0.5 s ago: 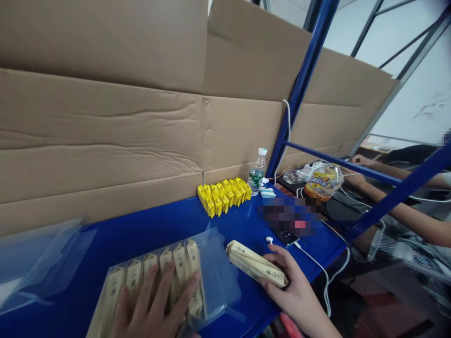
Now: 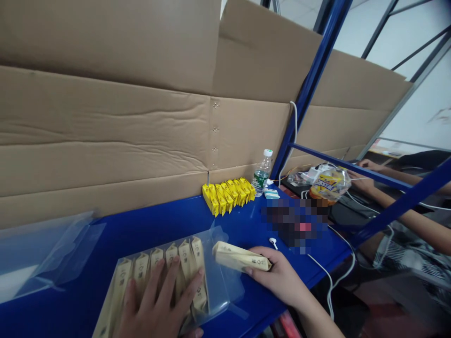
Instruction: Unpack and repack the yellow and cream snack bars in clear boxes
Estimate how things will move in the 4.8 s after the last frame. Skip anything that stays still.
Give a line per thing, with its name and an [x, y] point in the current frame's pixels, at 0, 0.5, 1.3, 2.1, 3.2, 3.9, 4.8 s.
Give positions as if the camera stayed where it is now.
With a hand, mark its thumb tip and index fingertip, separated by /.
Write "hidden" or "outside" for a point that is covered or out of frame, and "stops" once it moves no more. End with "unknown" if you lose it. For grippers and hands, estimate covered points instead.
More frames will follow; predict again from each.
clear plastic box of cream bars: hidden [167, 293] [162, 299] [164, 295] [200, 257] [197, 274] [183, 299]
cream snack bar: [241, 258] [228, 256] [214, 265] [211, 263] [199, 241] [198, 251] [227, 266]
right hand: [245, 269]/[243, 259] [250, 281]/[243, 257] [240, 281]/[223, 271] [209, 248]/[204, 252] [305, 235]/[301, 218] [241, 239]/[237, 245] [238, 266]/[249, 272]

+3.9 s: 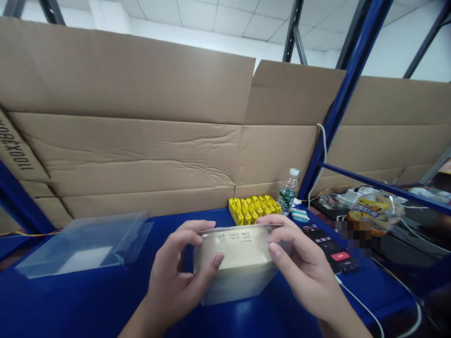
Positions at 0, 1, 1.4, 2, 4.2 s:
clear plastic box of cream bars: [236, 263] [223, 284] [207, 299] [210, 301] [219, 319]
cream snack bar: [236, 246] [257, 266] outside [224, 330] outside
left hand: [211, 250]/[206, 241] [258, 219]/[252, 227] [264, 329]/[262, 332] outside/[193, 335] unknown
right hand: [270, 244]/[266, 248] [267, 266]/[276, 276] outside [272, 321]/[261, 286] outside

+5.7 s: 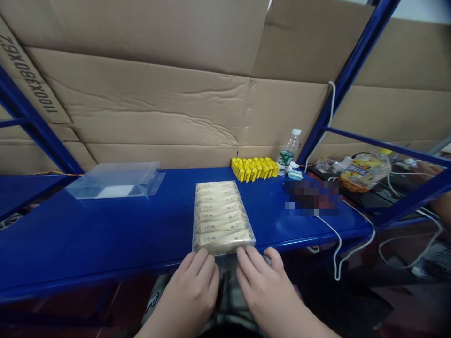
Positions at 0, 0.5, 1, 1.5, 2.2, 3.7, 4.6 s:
left hand: [209, 274]/[215, 270] [201, 270]/[212, 270] [199, 265]/[210, 266] [196, 261]/[206, 266] [197, 255]/[208, 255] [201, 248]/[215, 240] [211, 265]/[215, 256]
right hand: [238, 274]/[235, 266] [240, 266]/[236, 266] [236, 258]/[238, 261] [243, 258]/[235, 261] [245, 254]/[236, 252] [251, 267]/[238, 261] [243, 259]/[238, 262]

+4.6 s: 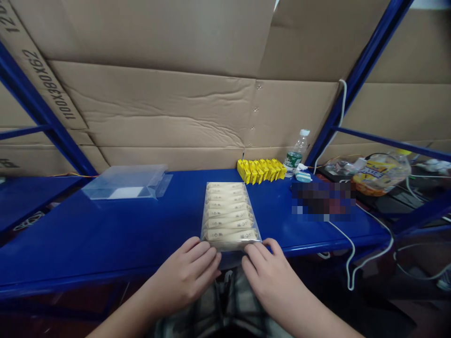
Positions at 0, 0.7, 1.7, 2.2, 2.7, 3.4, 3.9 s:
left hand: [218, 269]/[221, 260] [211, 256]/[214, 266] [210, 252]/[218, 259] [209, 253]/[217, 259] [207, 257]/[219, 260] [217, 244]/[217, 256] [209, 244]/[213, 235]
right hand: [250, 264]/[245, 266] [244, 261]/[245, 261] [249, 262]/[245, 260] [248, 261]/[242, 258] [253, 253]/[238, 255] [263, 246]/[250, 243] [259, 244]/[258, 228]

